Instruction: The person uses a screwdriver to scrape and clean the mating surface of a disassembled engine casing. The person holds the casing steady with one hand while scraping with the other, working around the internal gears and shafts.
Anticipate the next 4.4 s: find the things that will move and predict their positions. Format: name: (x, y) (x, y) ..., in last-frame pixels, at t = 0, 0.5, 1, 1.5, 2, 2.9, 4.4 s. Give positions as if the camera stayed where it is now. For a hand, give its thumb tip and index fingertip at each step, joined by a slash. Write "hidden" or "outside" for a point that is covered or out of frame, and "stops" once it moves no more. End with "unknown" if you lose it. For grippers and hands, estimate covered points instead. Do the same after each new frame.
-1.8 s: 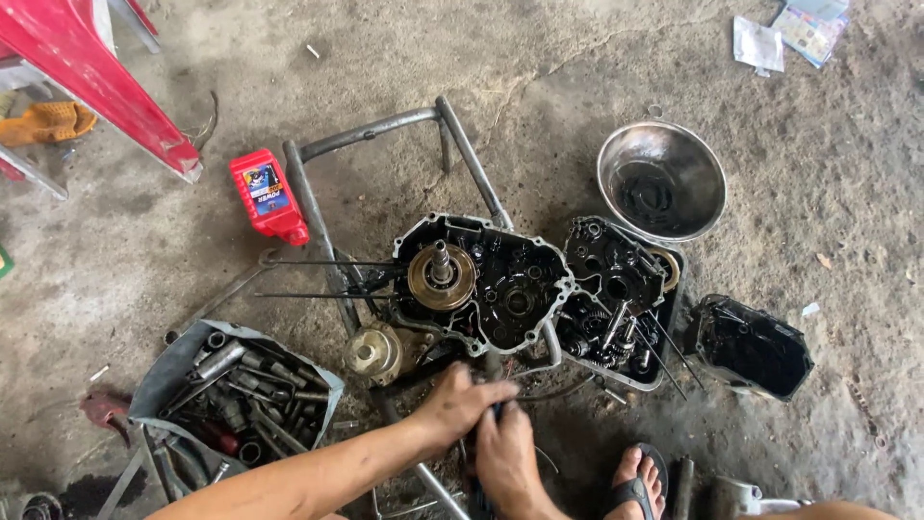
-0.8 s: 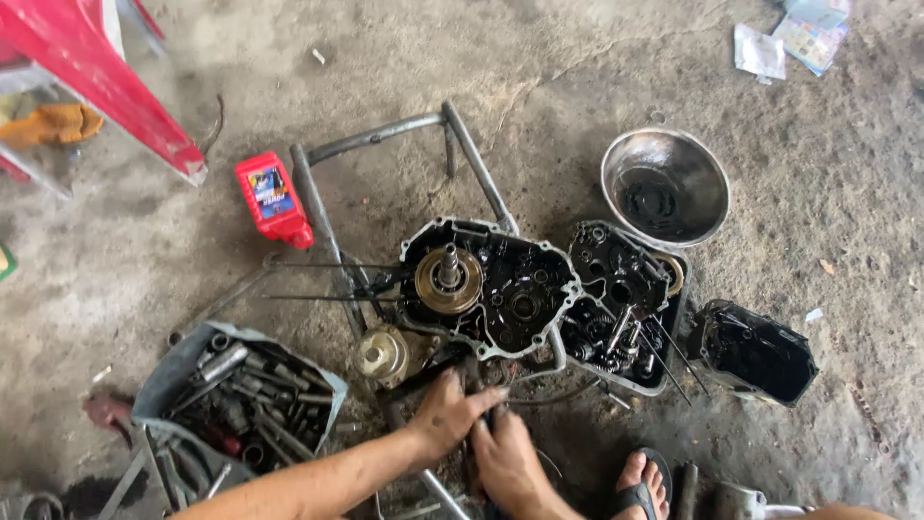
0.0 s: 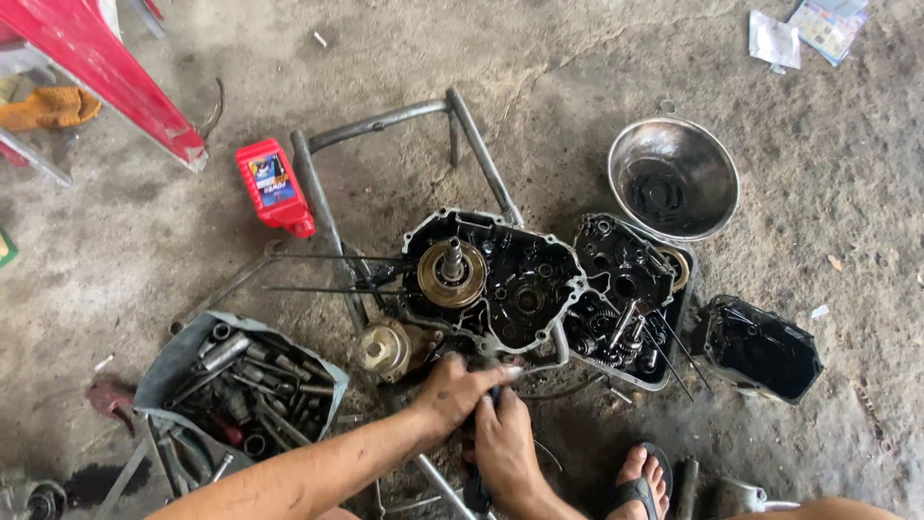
blue-handled scraper blade: (495, 394) (499, 396) (494, 391) (484, 400) (483, 391) (478, 418) (588, 305)
left hand: (509, 376)/(497, 392) (509, 379)/(499, 396) (509, 375)/(472, 372) (505, 385)/(484, 396) (497, 376)/(497, 391) (481, 399)/(458, 423) (321, 328)/(348, 282)
right hand: (484, 392)/(480, 401) (488, 396)/(478, 407) (483, 387)/(470, 402) (479, 399)/(479, 404) (476, 384)/(461, 390) (463, 421)/(456, 426) (567, 304)/(575, 330)

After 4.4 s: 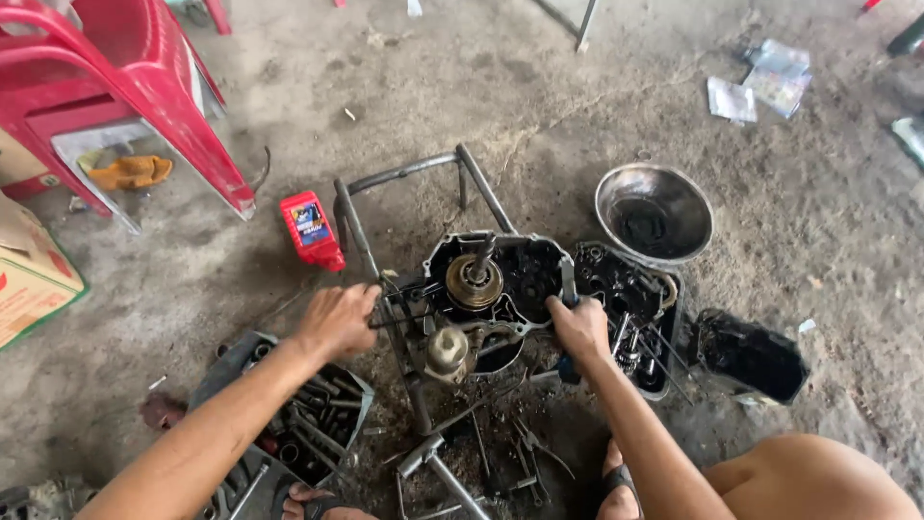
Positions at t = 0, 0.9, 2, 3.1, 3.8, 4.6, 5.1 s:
blue-handled scraper blade: (570, 300) (561, 353) (522, 348) stops
engine casing with crankshaft and long studs: (500, 283) (476, 279) stops
left hand: (350, 329)/(371, 294) (443, 326)/(440, 332) (438, 318)/(446, 325) (432, 339)/(446, 333) (421, 337)/(436, 326) (451, 329)/(450, 316) (462, 328)/(459, 323)
right hand: (552, 301)/(563, 323) (554, 359)/(560, 351) (521, 363)/(527, 333) stops

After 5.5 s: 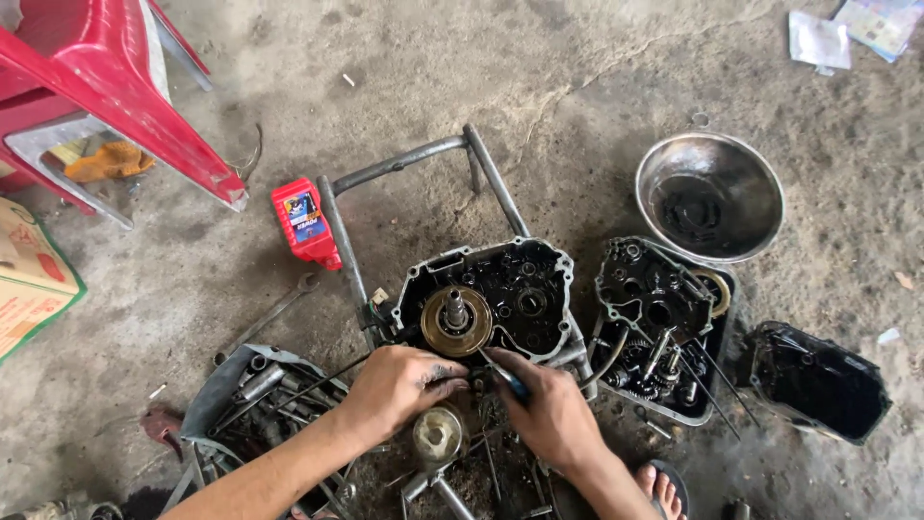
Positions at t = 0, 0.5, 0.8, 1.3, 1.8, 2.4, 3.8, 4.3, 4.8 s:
blue-handled scraper blade: (513, 383) (495, 380) (495, 397) (504, 435) (550, 443) (509, 420) (495, 413) (498, 405) (499, 403)
left hand: (461, 393)/(463, 376) (455, 395)/(458, 378) (443, 400)/(456, 388) (420, 413)/(441, 399) (380, 485)/(402, 475) (443, 402)/(437, 368) (461, 449)/(474, 400) (456, 450)/(449, 436) (463, 459)/(457, 442)
right hand: (503, 384)/(495, 344) (485, 383)/(476, 367) (491, 402)/(480, 369) (497, 431)/(481, 401) (544, 463)/(541, 424) (510, 441)/(516, 410) (496, 441)/(507, 399) (498, 434)/(511, 389) (498, 440)/(515, 394)

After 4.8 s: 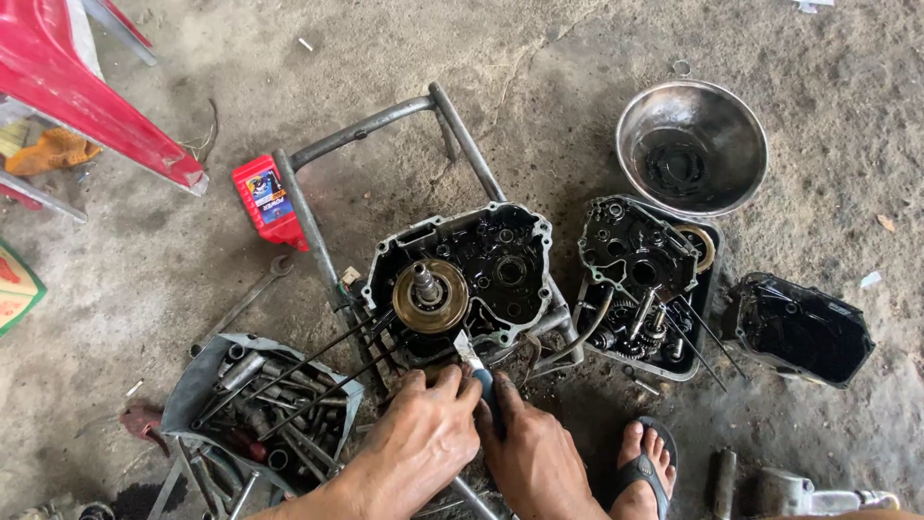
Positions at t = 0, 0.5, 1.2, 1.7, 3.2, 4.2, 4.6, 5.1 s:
blue-handled scraper blade: (482, 380) (485, 374) (480, 378) (482, 376) (512, 377) (491, 373) stops
left hand: (446, 439)/(439, 423) (441, 422)/(453, 399) (434, 429)/(434, 420) (435, 423)/(426, 415) (464, 405)/(476, 372) (457, 404)/(454, 389) (451, 400)/(453, 377) (447, 414)/(452, 392)
right hand: (482, 417)/(498, 369) (496, 398)/(492, 369) (476, 409)/(489, 368) (485, 404)/(496, 359) (511, 402)/(523, 372) (487, 401)/(497, 358) stops

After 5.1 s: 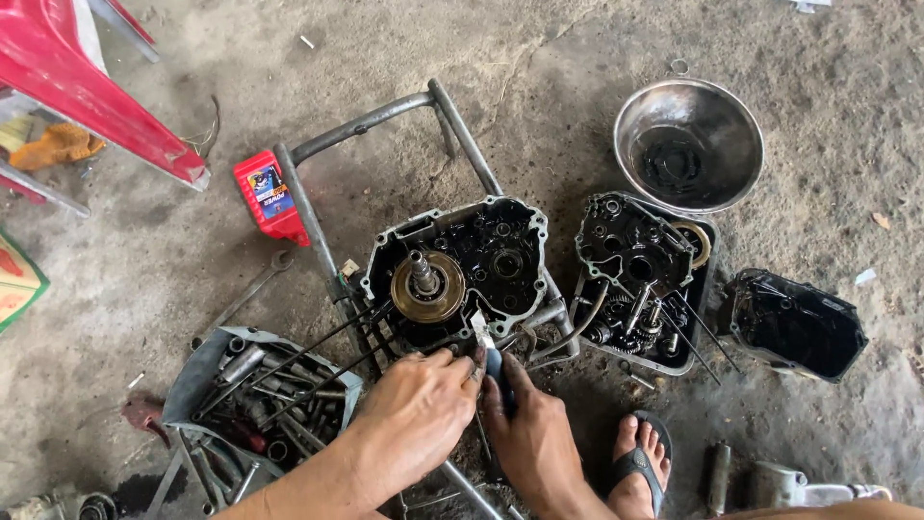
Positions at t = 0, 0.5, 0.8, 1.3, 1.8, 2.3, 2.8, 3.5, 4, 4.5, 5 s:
blue-handled scraper blade: (494, 361) (497, 360) (509, 360) (558, 350) (545, 358) (537, 368) (545, 359) stops
left hand: (448, 400)/(453, 380) (454, 392)/(464, 375) (472, 416)/(461, 393) (540, 460)/(509, 428) (540, 339)/(531, 336) (538, 338)/(522, 339) (546, 330)/(545, 356) (540, 331)/(545, 337) (536, 334)/(543, 333) (542, 335)/(547, 339) (539, 333)/(543, 330)
right hand: (487, 384)/(501, 348) (496, 385)/(507, 351) (510, 385)/(523, 355) (561, 364)/(557, 358) (543, 372)/(551, 347) (535, 372)/(535, 357) (540, 363)/(545, 339) (539, 371)/(553, 343) (541, 374)/(552, 352) (545, 373)/(552, 362) (540, 370)/(546, 356)

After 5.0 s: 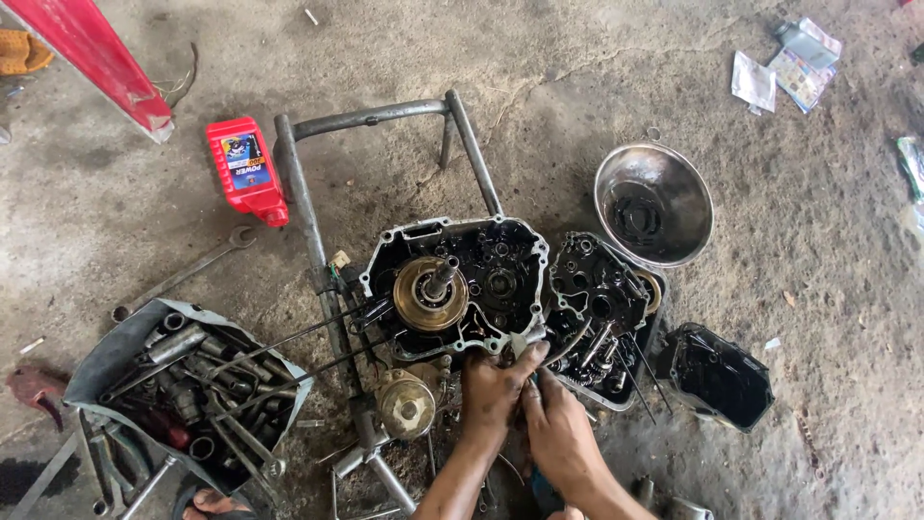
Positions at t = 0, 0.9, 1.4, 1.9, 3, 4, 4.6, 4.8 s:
blue-handled scraper blade: (531, 378) (511, 374) (506, 379) (516, 372) (514, 373) (514, 372) (507, 389) (516, 386)
left hand: (538, 349)/(538, 347) (514, 345)/(523, 358) (507, 352)/(524, 367) (516, 348)/(517, 378) (518, 344)/(524, 352) (512, 344)/(520, 363) (505, 357)/(520, 363) (525, 352)/(530, 367)
right hand: (528, 386)/(530, 373) (509, 377)/(524, 358) (509, 383)/(512, 371) (517, 384)/(523, 370) (514, 383)/(520, 362) (512, 380)/(516, 369) (512, 396)/(510, 393) (518, 401)/(513, 389)

